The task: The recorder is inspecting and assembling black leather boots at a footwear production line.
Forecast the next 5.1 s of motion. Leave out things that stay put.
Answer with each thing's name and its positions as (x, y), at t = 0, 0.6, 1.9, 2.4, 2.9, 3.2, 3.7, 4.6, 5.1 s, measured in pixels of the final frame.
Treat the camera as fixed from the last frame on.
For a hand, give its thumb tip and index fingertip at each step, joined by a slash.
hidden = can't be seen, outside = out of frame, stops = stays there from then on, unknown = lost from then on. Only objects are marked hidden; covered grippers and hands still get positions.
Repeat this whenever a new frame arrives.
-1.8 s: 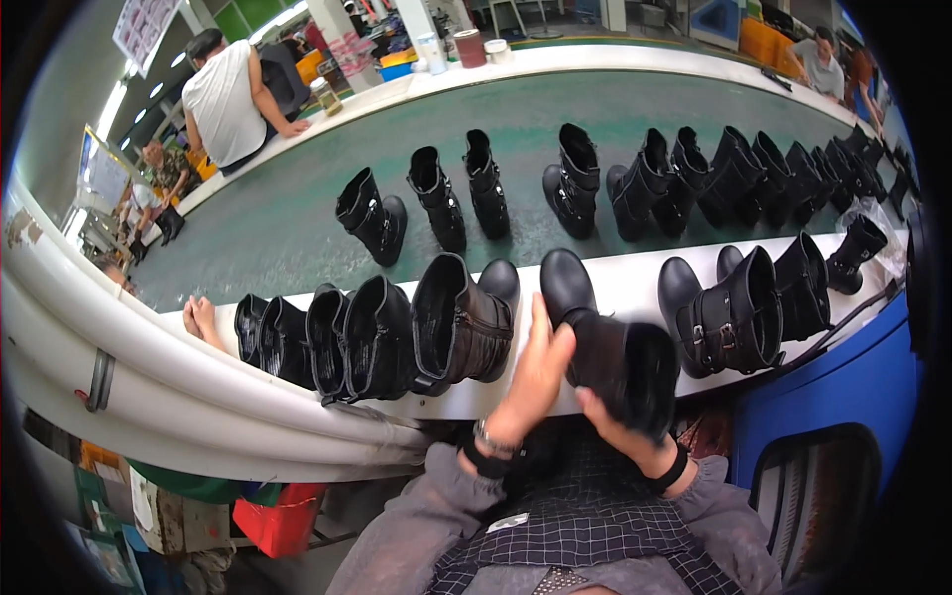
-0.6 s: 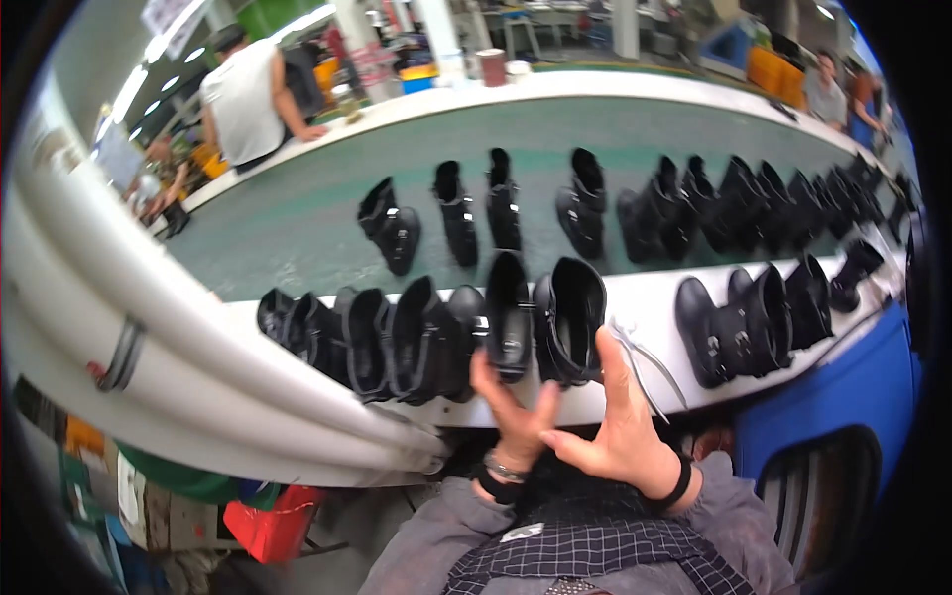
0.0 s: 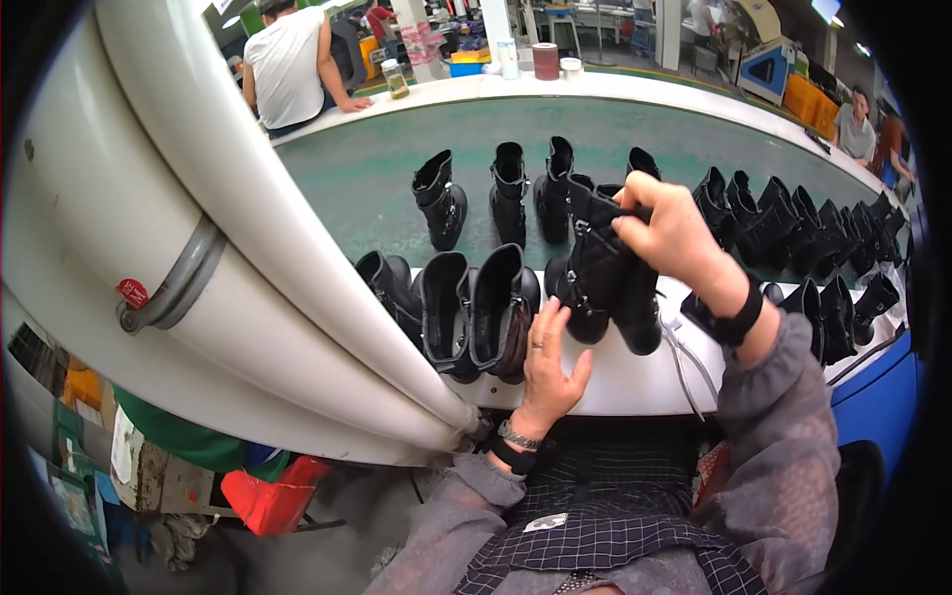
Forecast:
black buckled leather boot: (635, 290) (453, 102) (402, 215) (402, 215) (402, 215) (402, 215) (402, 215) (392, 205) (432, 222)
black buckled leather boot: (589, 260) (396, 82) (364, 196) stops
left hand: (587, 352)/(566, 309) (594, 364)/(581, 325) (541, 354)/(533, 322) (563, 341)/(538, 305) (550, 351)/(538, 323) (549, 352)/(540, 322) (549, 359)/(539, 341) (548, 359)/(547, 337) (553, 350)/(547, 330)
right hand: (625, 222)/(630, 208) (417, 1)/outside (802, 250)/(829, 232) (859, 225)/(866, 221) (462, 202)/(471, 184) (406, 209)/(398, 167) (405, 204)/(392, 170) (379, 221)/(389, 205) (431, 243)/(440, 213)

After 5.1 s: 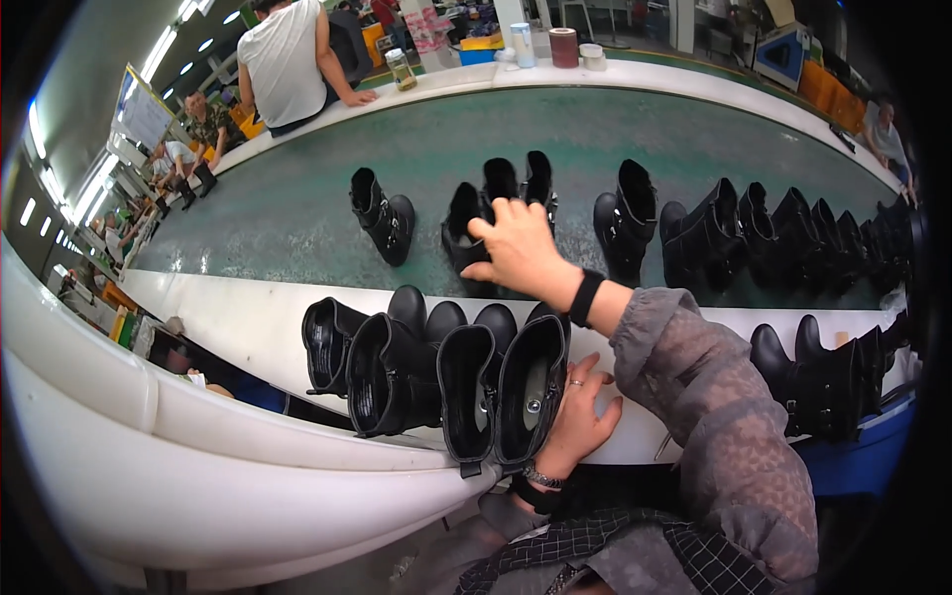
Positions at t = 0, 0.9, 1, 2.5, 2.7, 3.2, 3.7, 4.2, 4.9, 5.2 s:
black buckled leather boot: (464, 235) (623, 233) (645, 256) (684, 330) (684, 330) (705, 325) (774, 372) stops
black buckled leather boot: (531, 387) (531, 387) (531, 387) (586, 373) (575, 369) (581, 372) (596, 422) (632, 457) (651, 408) (754, 367)
black quilted leather boot: (501, 186) (678, 206) (696, 221) (776, 286) stops
metal pliers: (709, 407) (709, 407) (709, 407) (709, 407) (758, 386) (782, 424) stops
left hand: (615, 399)/(610, 376) (599, 392)/(566, 339) (599, 392)/(566, 339) (609, 407)/(595, 379) (598, 406)/(582, 378) (606, 411)/(589, 381) (590, 453)/(604, 419) (620, 485)/(596, 436) (650, 431)/(589, 380) (750, 398)/(696, 327)
right hand: (471, 272)/(481, 236) (633, 148)/(667, 150) (673, 180)/(705, 183) (702, 440)/(706, 433) (744, 439)/(749, 436) (668, 377)/(695, 344) (736, 466)/(775, 423) (690, 437)/(671, 378) (667, 561)/(736, 403) (684, 549)/(829, 450)

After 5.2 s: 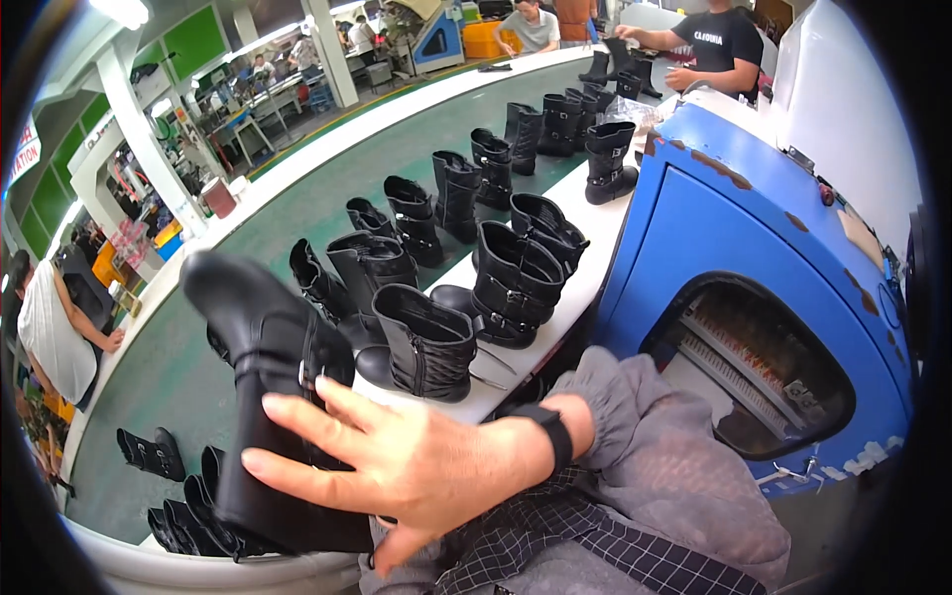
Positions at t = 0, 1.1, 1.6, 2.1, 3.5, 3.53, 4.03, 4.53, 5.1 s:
black buckled leather boot: (421, 345) (421, 345) (421, 345) (450, 392) (454, 389) (447, 382) (464, 94) (608, 170) hidden
black buckled leather boot: (283, 402) (615, 136) hidden hidden hidden hidden hidden hidden hidden
left hand: (333, 411)/(247, 406) (395, 417)/(379, 407) (397, 419)/(382, 410) (398, 390)/(379, 376) (391, 390)/(378, 386) (375, 391)/(370, 387) (377, 415)/(370, 408) (388, 413)/(382, 408) (370, 419)/(351, 413)
right hand: (396, 541)/(258, 443) (593, 152)/(604, 143) (441, 371)/(405, 280) (547, 415)/(547, 382) (541, 374)/(538, 347) (530, 366)/(530, 334) (506, 32)/(522, 30) (615, 167)/(615, 158) (232, 395)/(213, 374)

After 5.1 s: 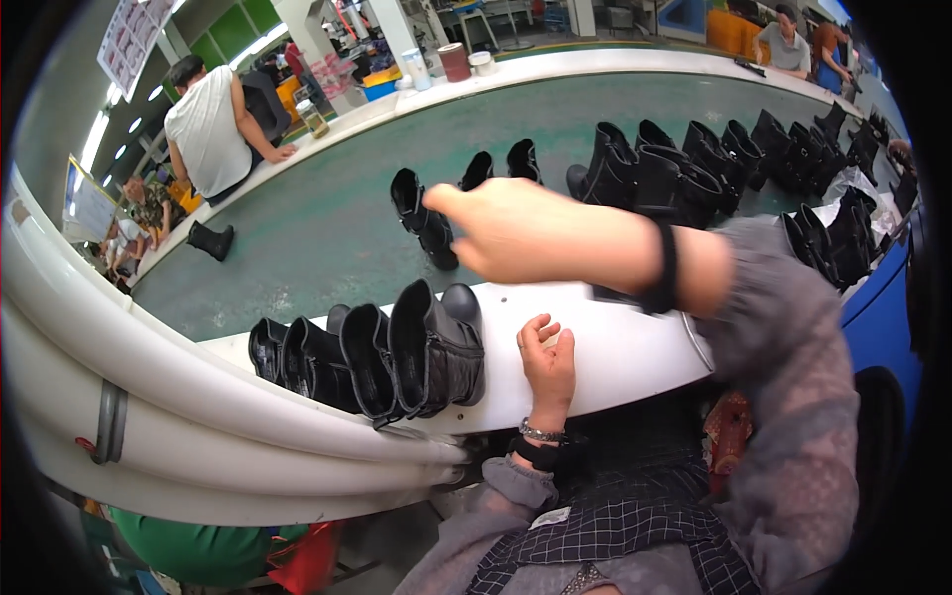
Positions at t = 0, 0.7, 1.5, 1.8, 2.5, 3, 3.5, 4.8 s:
black buckled leather boot: (421, 219) (457, 224) (614, 387) (578, 397) (575, 348) (499, 332) stops
black buckled leather boot: (476, 170) (476, 170) (476, 170) (476, 170) (476, 170) (476, 170) (452, 215) (654, 368)
left hand: (567, 332)/(548, 317) (507, 335)/(518, 311) (589, 371)/(555, 329) (548, 372)/(535, 318) (500, 332)/(486, 290) (539, 361)/(497, 342) (543, 362)/(497, 347) (591, 353)/(569, 330)
right hand: (477, 241)/(458, 209) (510, 226)/(533, 217) (640, 446)/(644, 414) (621, 457)/(620, 424) (600, 427)/(616, 416) (531, 264)/(508, 198) (438, 209)/(442, 201) (682, 400)/(693, 358)

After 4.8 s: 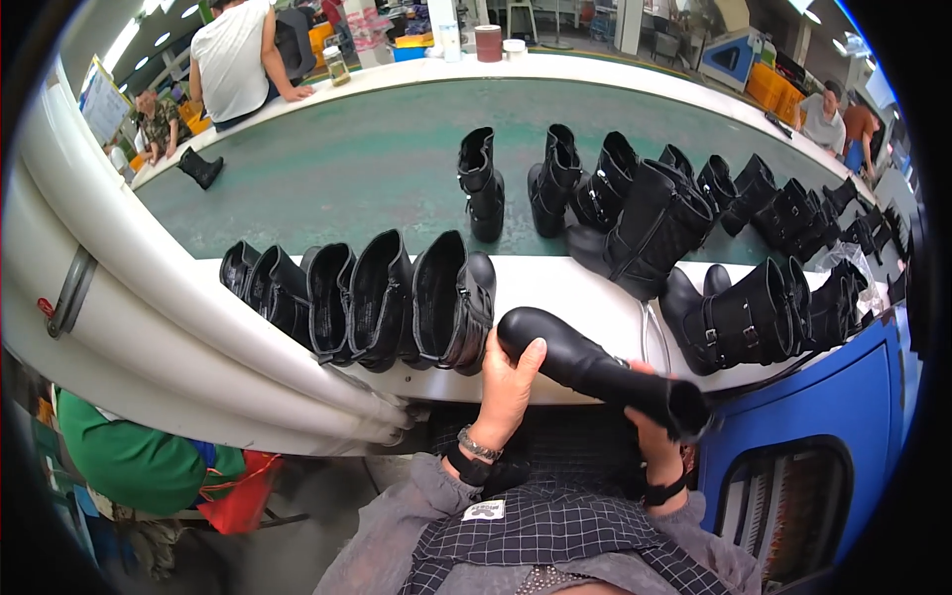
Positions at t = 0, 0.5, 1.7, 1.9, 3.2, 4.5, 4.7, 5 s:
black buckled leather boot: (451, 300) (451, 300) (451, 300) (451, 300) (489, 353) (568, 272) (579, 221) (575, 199)
black buckled leather boot: (598, 372) (628, 408) (624, 378) (608, 383) (624, 374) (619, 322) (625, 250) (615, 230)
left hand: (541, 342)/(525, 317) (611, 376)/(593, 321) (568, 369)/(558, 306) (548, 389)/(540, 327) (485, 380)/(463, 354) (576, 291)/(559, 263) (543, 222)/(532, 202) (556, 295)/(535, 242)
right hand: (621, 413)/(641, 374) (616, 443)/(640, 423) (643, 405)/(608, 394) (637, 407)/(600, 399) (647, 401)/(613, 393) (589, 257)/(604, 223) (611, 158)/(605, 154) (597, 135)/(599, 147)

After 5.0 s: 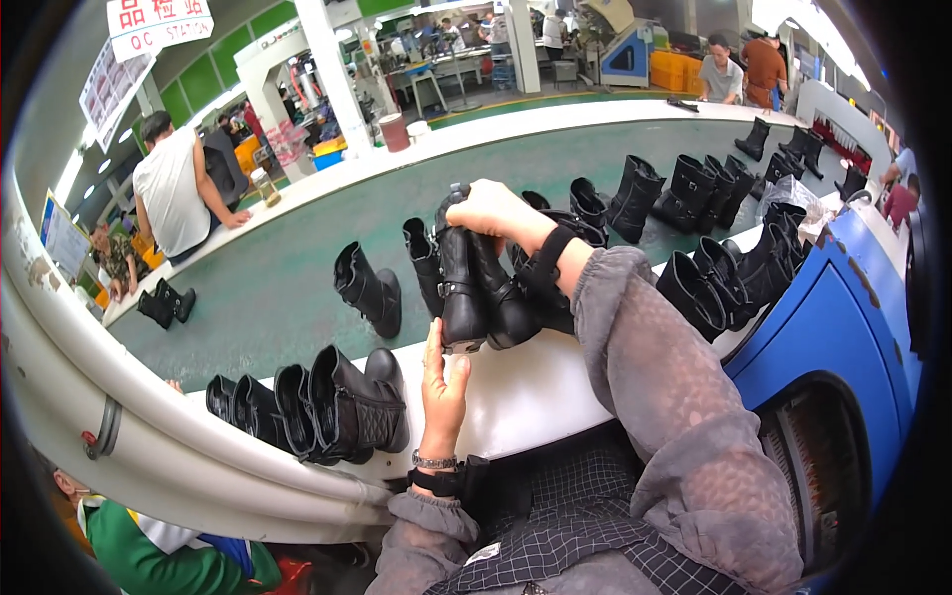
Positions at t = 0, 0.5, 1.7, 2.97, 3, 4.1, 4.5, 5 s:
black buckled leather boot: (461, 275) (464, 285) (391, 279) stops
black buckled leather boot: (503, 290) (514, 293) hidden (429, 268) stops
black buckled leather boot: (367, 290) (367, 290) (367, 290) (448, 370) (458, 381) (477, 438) (465, 446) (477, 419)
left hand: (464, 362)/(435, 323) (453, 396)/(433, 369) (460, 410)/(454, 395) (408, 396)/(418, 367) (412, 395)/(416, 366) (446, 418)/(463, 375) (436, 415)/(440, 382) (420, 391)/(419, 372)
right hand: (455, 218)/(466, 224) (457, 230)/(456, 215) (291, 302)/(283, 275) (523, 412)/(519, 375) (536, 434)/(530, 396) (520, 477)/(506, 451) (570, 426)/(572, 386) (475, 463)/(467, 416)

